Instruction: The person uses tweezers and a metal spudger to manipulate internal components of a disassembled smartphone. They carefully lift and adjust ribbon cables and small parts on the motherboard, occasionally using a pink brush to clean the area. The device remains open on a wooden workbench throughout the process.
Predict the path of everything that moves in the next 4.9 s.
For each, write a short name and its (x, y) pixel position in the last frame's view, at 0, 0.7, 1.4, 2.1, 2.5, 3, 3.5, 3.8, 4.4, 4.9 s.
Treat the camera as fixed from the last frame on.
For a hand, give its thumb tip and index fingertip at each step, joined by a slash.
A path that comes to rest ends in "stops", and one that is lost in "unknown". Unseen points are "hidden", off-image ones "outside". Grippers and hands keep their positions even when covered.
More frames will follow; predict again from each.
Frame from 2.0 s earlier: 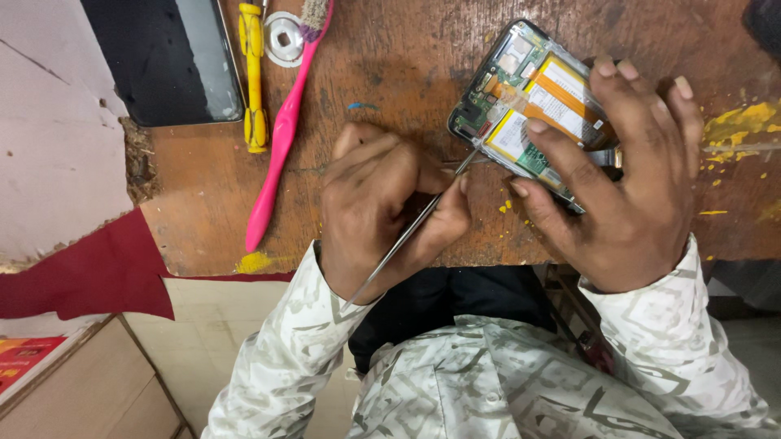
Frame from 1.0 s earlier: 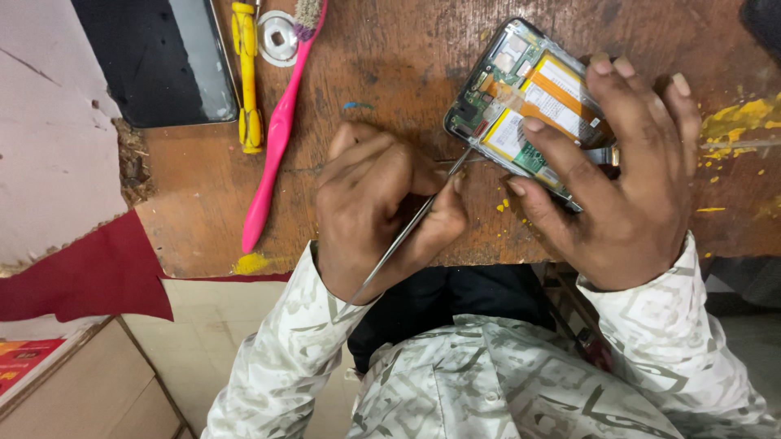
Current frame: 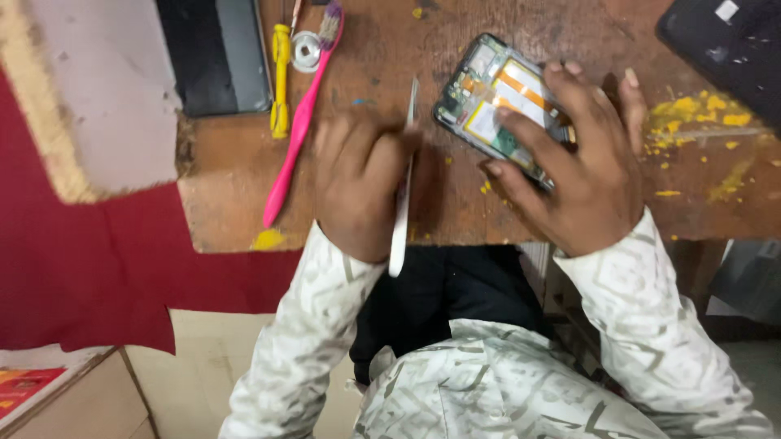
opened smartphone: (506, 107) (504, 79) (499, 79) (501, 80) (502, 82) (501, 81) (505, 83) (523, 93) stops
metal tweezers: (405, 180) (353, 83) stops
pink toothbrush: (304, 116) (281, 87) (397, 210) (425, 219) (451, 233) (450, 229) (480, 258) (498, 266) (519, 273) (308, 118)
left hand: (416, 151)/(409, 139) (265, 143)/(251, 118) (383, 260)/(396, 223) (404, 256)/(425, 227) (433, 278)/(457, 248) (435, 276)/(456, 240) (451, 289)/(473, 257) (470, 298)/(497, 265) (482, 315)/(508, 301) (344, 157)/(336, 126)
right hand: (495, 170)/(508, 117) (516, 175)/(535, 110) (513, 177)/(533, 115) (545, 154)/(545, 106) (553, 149)/(551, 104) (547, 159)/(550, 109) (591, 150)/(568, 92) (646, 163)/(679, 106) (551, 300)/(533, 284) (554, 311)/(535, 297)

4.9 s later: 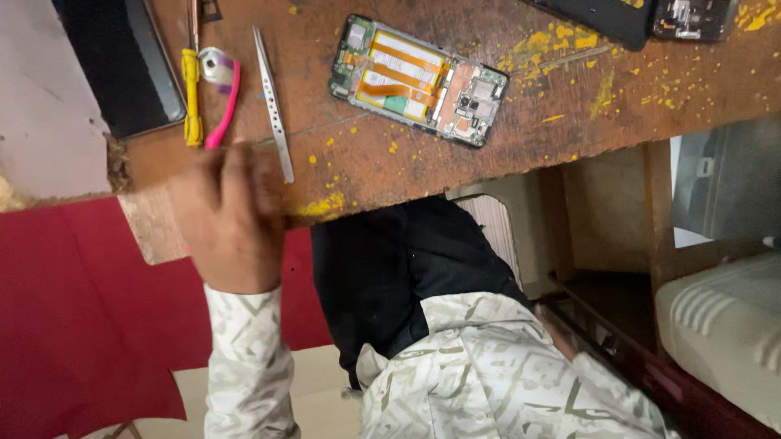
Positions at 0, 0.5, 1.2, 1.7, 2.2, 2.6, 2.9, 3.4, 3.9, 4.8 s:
opened smartphone: (419, 80) (419, 80) (412, 90) stops
metal tweezers: (273, 106) (257, 95) (414, 223) (419, 215) stops
pink toothbrush: (217, 134) (219, 144) (222, 157) stops
left hand: (257, 162)/(239, 134) (251, 119)/(263, 71) (429, 182)/(421, 167) (440, 169)/(424, 165) (439, 172)/(422, 169) stops
right hand: (538, 291)/(521, 283) (501, 269)/(502, 225) (464, 141)/(457, 111) (467, 143)/(458, 112) stops

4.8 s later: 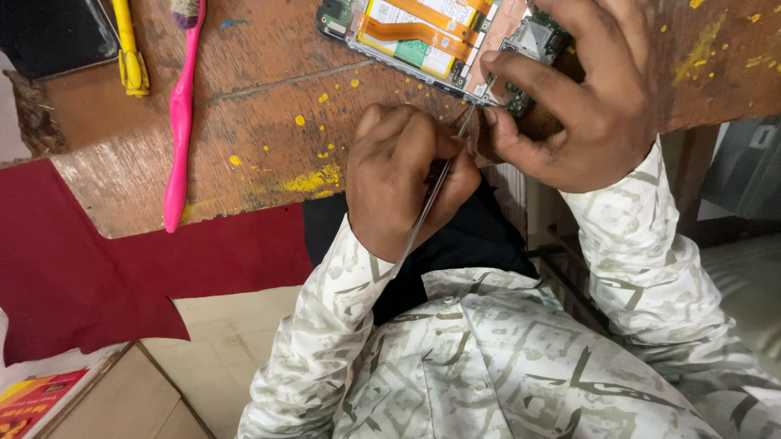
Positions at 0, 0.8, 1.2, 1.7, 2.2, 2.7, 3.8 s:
metal tweezers: (431, 198) (432, 195) (434, 198) (383, 186) (386, 183) (385, 186) (380, 175)
left hand: (465, 152)/(446, 154) (464, 149)/(448, 152) (467, 152)/(449, 157) (413, 136)/(387, 144) (419, 136)/(390, 142) (418, 135)/(392, 140) (412, 123)/(387, 129)
right hand: (512, 115)/(505, 68) (514, 112)/(509, 66) (512, 113)/(508, 66) (492, 118)/(505, 68) (497, 117)/(504, 68) (502, 120)/(505, 67) (503, 118)/(501, 67)

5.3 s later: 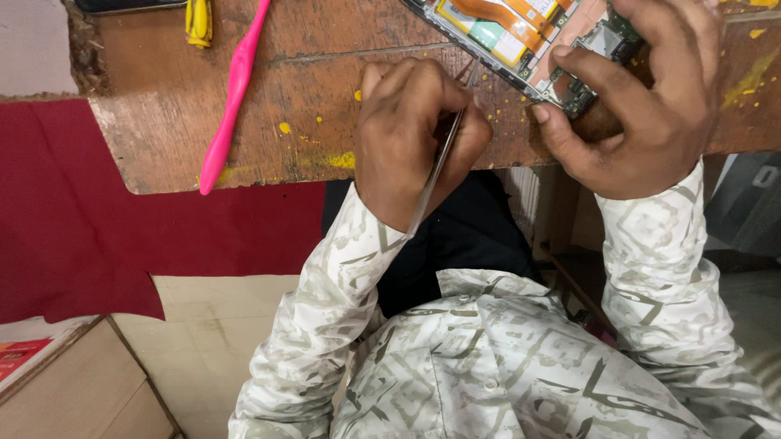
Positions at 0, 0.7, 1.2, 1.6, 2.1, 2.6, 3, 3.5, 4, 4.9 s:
metal tweezers: (441, 155) (442, 157) (441, 155) (444, 158) (408, 133) (405, 135) (410, 134) (410, 134) (410, 133) (407, 128)
left hand: (476, 109)/(453, 109) (477, 111)/(454, 113) (480, 108)/(457, 111) (480, 116)/(458, 111) (446, 92)/(416, 92) (444, 88)/(414, 91) (441, 93)/(417, 89) (446, 92)/(419, 90) (445, 89)/(419, 90) (444, 76)/(418, 83)

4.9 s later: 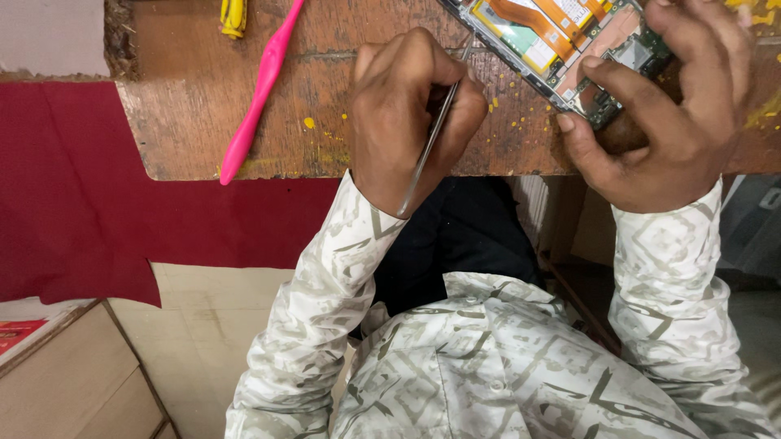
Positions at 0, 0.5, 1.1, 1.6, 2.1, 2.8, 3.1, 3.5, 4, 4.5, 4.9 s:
opened smartphone: (553, 33) (556, 32) (553, 34) (553, 32) (550, 33) (549, 23) (564, 7) (586, 6) outside (579, 5) (586, 33)
metal tweezers: (436, 129) (437, 128) (437, 130) (433, 125) (433, 120) (426, 114) (416, 85) (406, 60) outside outside outside
left hand: (476, 81)/(452, 86) (477, 79)/(451, 81) (482, 87)/(453, 87) (473, 78)/(445, 81) (463, 72)/(439, 80) (465, 66)/(441, 71) (458, 38)/(427, 50) (452, 18)/(426, 23) outside (465, 87)/outside (509, 59)/outside
right hand: (577, 128)/(599, 75) (582, 129)/(601, 76) (574, 126)/(598, 75) (573, 127)/(595, 77) (571, 127)/(595, 77) (569, 117)/(596, 73) (580, 111)/(608, 71) (590, 110)/(647, 47) (590, 104)/(716, 5) (568, 119)/(696, 62) (592, 105)/(724, 71)

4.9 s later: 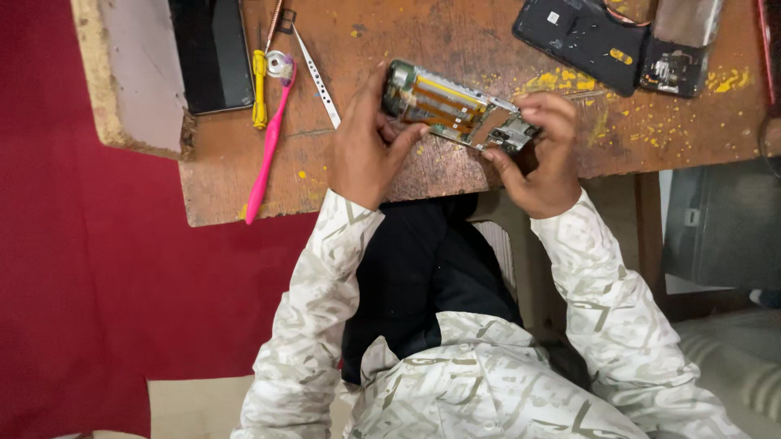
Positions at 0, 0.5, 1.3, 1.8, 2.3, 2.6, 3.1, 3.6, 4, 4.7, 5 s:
opened smartphone: (459, 110) (458, 114) (463, 120) (459, 126) (456, 127) (460, 127) (463, 124) (544, 150) (510, 195) (569, 209) (629, 204)
metal tweezers: (318, 80) (318, 80) (318, 80) (318, 80) (318, 80) (318, 80) (318, 80) (318, 80) (318, 80) (331, 72) (345, 209)
left hand: (426, 130)/(383, 58) (416, 128)/(376, 75) (423, 126)/(390, 87) (425, 130)/(404, 101) (424, 126)/(403, 100) (424, 129)/(403, 102) (426, 126)/(406, 101) (308, 121)/(297, 101) (322, 128)/(316, 112) (342, 81)/(350, 56) (367, 229)/(358, 180)
right hand: (486, 150)/(528, 115) (497, 150)/(538, 106) (499, 148)/(534, 117) (506, 140)/(527, 126) (505, 142)/(526, 128) (506, 139)/(530, 125) (490, 142)/(506, 120) (570, 178)/(549, 174) (576, 220)/(516, 201) (611, 282)/(560, 197) (596, 300)/(570, 190)

